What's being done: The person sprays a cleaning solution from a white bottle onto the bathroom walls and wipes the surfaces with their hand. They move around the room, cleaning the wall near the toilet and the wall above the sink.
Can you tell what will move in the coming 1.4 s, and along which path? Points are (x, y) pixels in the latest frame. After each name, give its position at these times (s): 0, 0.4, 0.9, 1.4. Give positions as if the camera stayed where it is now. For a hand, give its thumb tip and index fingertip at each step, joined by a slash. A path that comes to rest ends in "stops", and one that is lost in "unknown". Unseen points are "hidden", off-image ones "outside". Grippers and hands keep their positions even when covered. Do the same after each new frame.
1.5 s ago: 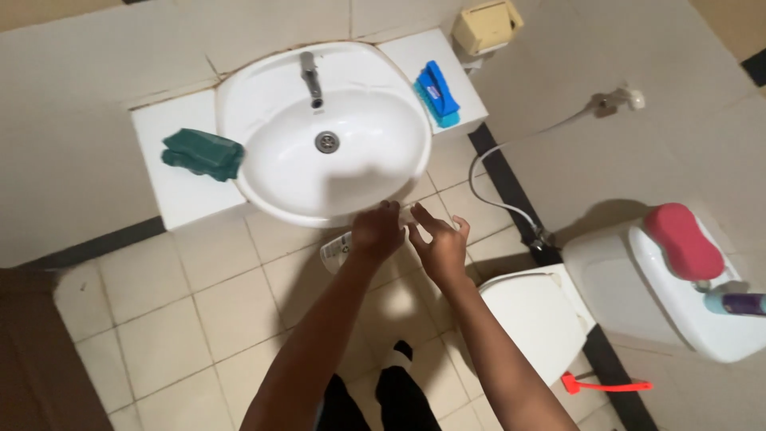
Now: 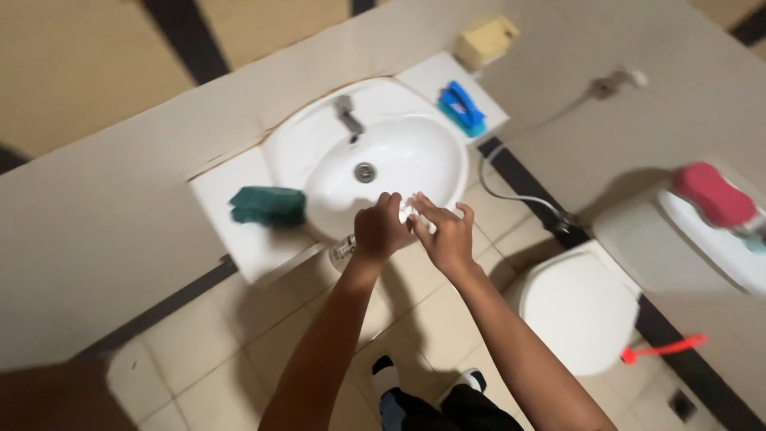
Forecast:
white spray bottle: (352, 247) (369, 239) (441, 160) (461, 116)
left hand: (412, 220)/(397, 209) (429, 215)/(418, 207) (454, 161)/(449, 147) (462, 113)/(452, 102)
right hand: (413, 220)/(412, 206) (432, 221)/(436, 204) (453, 155)/(447, 141) (468, 96)/(465, 94)

